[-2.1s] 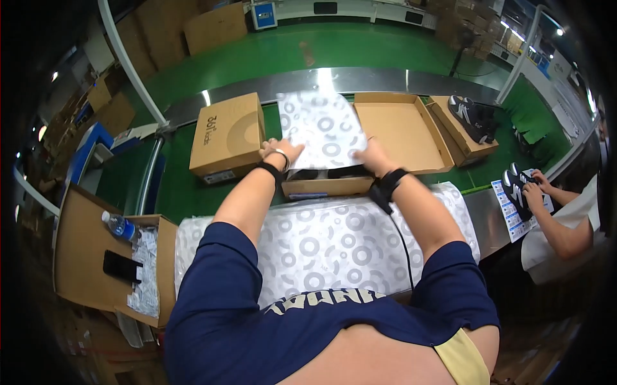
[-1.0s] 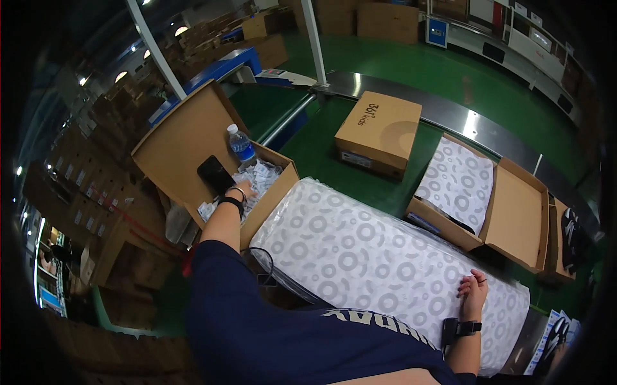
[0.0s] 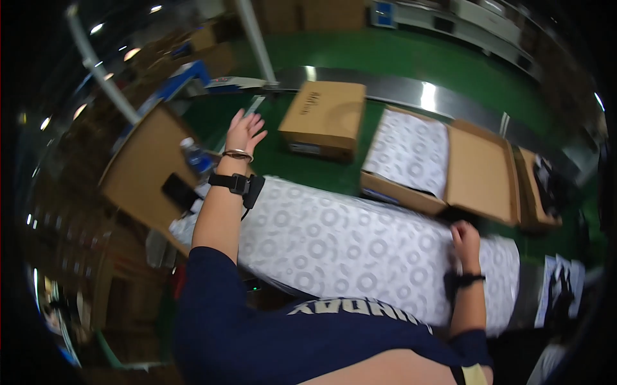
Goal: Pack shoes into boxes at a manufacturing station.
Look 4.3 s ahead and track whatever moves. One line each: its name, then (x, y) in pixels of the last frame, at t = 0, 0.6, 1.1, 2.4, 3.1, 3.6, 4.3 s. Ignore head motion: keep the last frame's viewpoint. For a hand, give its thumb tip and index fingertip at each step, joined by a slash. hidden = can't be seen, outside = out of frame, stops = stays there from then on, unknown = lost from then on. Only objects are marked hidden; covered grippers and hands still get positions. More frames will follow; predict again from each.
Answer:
brown 361 kids shoebox: (443, 166) (409, 153) (423, 155) (341, 125) stops
brown 361 kids shoebox: (535, 191) (535, 191) (529, 191) (489, 181) stops
black and silver sneaker: (546, 186) (546, 186) (546, 186) (383, 255) (385, 251) hidden hidden
black and silver sneaker: (567, 189) (567, 189) (567, 189) (567, 189) (567, 189) (567, 189) (512, 207)
patterned tissue paper sheet: hidden (381, 257) (381, 257) (342, 250) (338, 248) (408, 259) (404, 247)
left hand: (249, 120)/(247, 113) (358, 153)/(341, 144) (431, 214)/(442, 192) (307, 225)/(304, 215) (276, 239)/(262, 223) (413, 282)/(435, 258) (417, 293)/(442, 264)
right hand: (452, 228)/(454, 228) (441, 197)/(455, 172) (529, 206)/(536, 221) (402, 222)/(407, 217) (405, 219)/(420, 210) (459, 267)/(462, 253) (489, 226)/(500, 220)

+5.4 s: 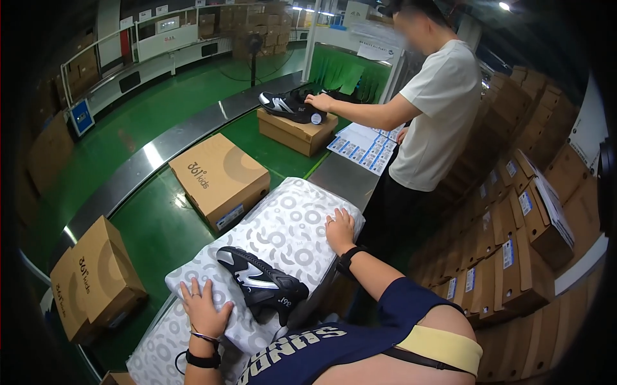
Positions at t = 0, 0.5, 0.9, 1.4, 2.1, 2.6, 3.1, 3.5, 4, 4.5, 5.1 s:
brown 361 kids shoebox: (220, 180) (220, 180) (220, 180) (204, 186) (203, 193) (193, 199) stops
patterned tissue paper sheet: (265, 255) (265, 256) (248, 285) (235, 281) (233, 292) (223, 299) (217, 293) (156, 215) (162, 226) stops
left hand: (230, 307)/(207, 283) (232, 308)/(208, 281) (164, 279)/(178, 271) (129, 256)/(146, 260) (153, 250)/(161, 248) (219, 292)/(194, 258) (215, 316)/(182, 296) (153, 224)/(152, 218) unknown
right hand: (327, 223)/(329, 217) (318, 221)/(319, 218) (256, 239)/(251, 233) (237, 207)/(225, 189) (246, 186)/(240, 196) (265, 310)/(239, 302) (268, 290)/(251, 262) (195, 207)/(192, 195) (258, 273)/(245, 248) (256, 278)/(243, 251) (245, 244)/(239, 230)

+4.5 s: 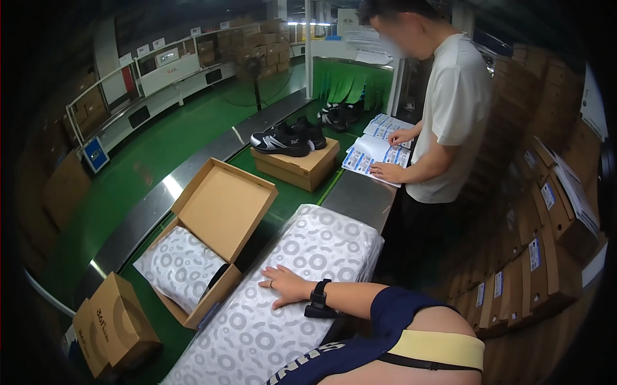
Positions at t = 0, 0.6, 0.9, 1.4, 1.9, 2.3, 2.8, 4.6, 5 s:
brown 361 kids shoebox: (205, 236) (205, 236) (200, 236) (185, 267) (184, 271) (181, 272) (184, 274) (184, 277) (179, 274)
left hand: (83, 332)/(81, 328) (81, 335)/(79, 330) (166, 286)/(150, 282) (158, 295)/(149, 289) (157, 296)/(149, 288) (156, 296)/(148, 289) (189, 312)/(165, 301) (186, 312)/(163, 304) (187, 308)/(169, 301)
right hand: (277, 307)/(261, 282) (263, 275)/(257, 262) (245, 254)/(242, 235) (236, 286)/(208, 271) (235, 289)/(211, 272) (232, 290)/(209, 273) (310, 284)/(308, 258) (317, 271)/(316, 256) (322, 262)/(320, 251)

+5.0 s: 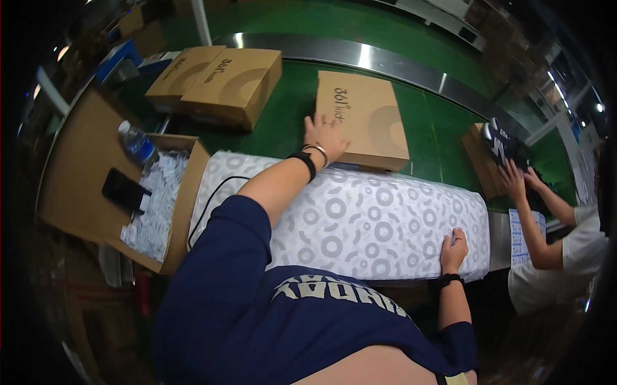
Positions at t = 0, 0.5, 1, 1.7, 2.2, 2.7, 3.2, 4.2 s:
brown 361 kids shoebox: (360, 117) (347, 107) (311, 100) stops
brown 361 kids shoebox: (485, 162) (485, 162) (485, 162) (475, 155) (455, 146) stops
black and silver sneaker: (498, 144) (498, 144) (498, 144) (498, 144) (508, 128) (480, 165) (386, 223) hidden
patterned tissue paper sheet: (347, 219) (347, 219) (347, 219) (347, 219) (347, 219) (347, 219) (347, 219) (362, 219)
left hand: (348, 143)/(338, 121) (363, 142)/(369, 135) (345, 198)/(340, 169) (336, 204)/(334, 168) (346, 203)/(344, 168) (411, 189)/(403, 174) (231, 229)/(203, 219) (392, 234)/(402, 207)
right hand: (447, 239)/(454, 231) (450, 240)/(455, 234) (447, 231)/(448, 227) (476, 165)/(483, 181) (452, 128)/(459, 122) (467, 152)/(465, 132) (370, 182)/(371, 174) (428, 199)/(431, 191)

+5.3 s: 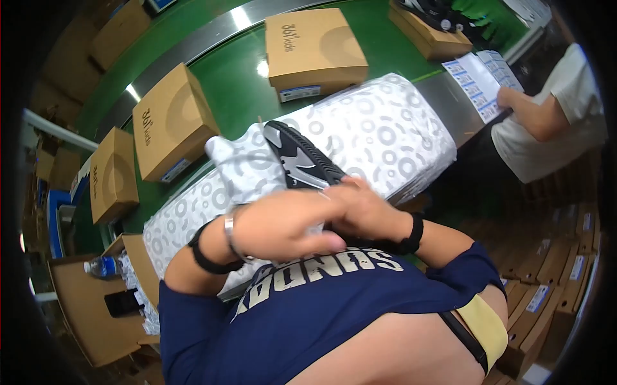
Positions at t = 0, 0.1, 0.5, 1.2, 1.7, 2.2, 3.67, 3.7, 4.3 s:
brown 361 kids shoebox: (315, 53) (315, 53) (315, 53) (315, 53) (265, 62) (273, 53) (257, 53) stops
black and silver sneaker: (307, 166) (317, 175) (317, 175) hidden hidden hidden hidden hidden hidden
patterned tissue paper sheet: (280, 178) (280, 178) (292, 175) (270, 176) (270, 176) (209, 75) stops
left hand: (336, 246)/(355, 207) (294, 206)/(296, 164) (273, 201)/(259, 168) (206, 136)/(221, 138) (215, 132)/(214, 128) (239, 138)/(211, 111) (157, 145)/(152, 136) (143, 158)/(139, 151) (96, 240)/(96, 241)
right hand: (349, 201)/(344, 199) (383, 159)/(382, 156) (413, 139)/(409, 133) (353, 111)/(352, 95) (310, 97)/(293, 75) (317, 65)/(322, 61) (266, 135)/(252, 115) (272, 139)/(259, 119) (303, 145)/(301, 135)

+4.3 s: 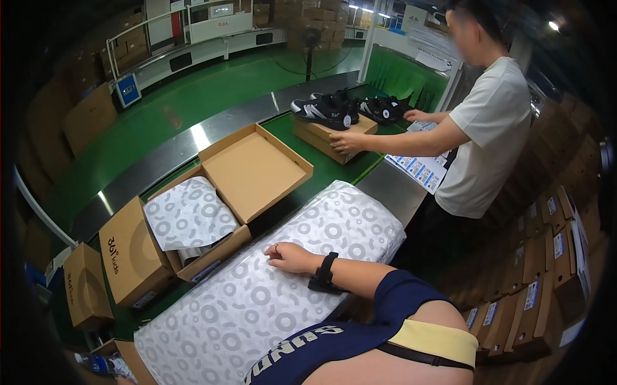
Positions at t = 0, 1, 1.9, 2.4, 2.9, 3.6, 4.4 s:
brown 361 kids shoebox: (227, 197) (201, 213) (218, 208) (180, 218) (177, 227) stops
left hand: (84, 335)/(83, 335) (174, 250)/(165, 239) (167, 218)/(190, 215) (147, 247)/(158, 245) (220, 368)/(226, 367) (225, 352)/(228, 349) (253, 338)/(256, 335)
right hand: (272, 262)/(268, 253) (232, 230)/(235, 206) (230, 264)/(218, 230) (290, 208)/(301, 179) (306, 231)/(308, 207) (312, 234)/(311, 206) (325, 252)/(320, 220)

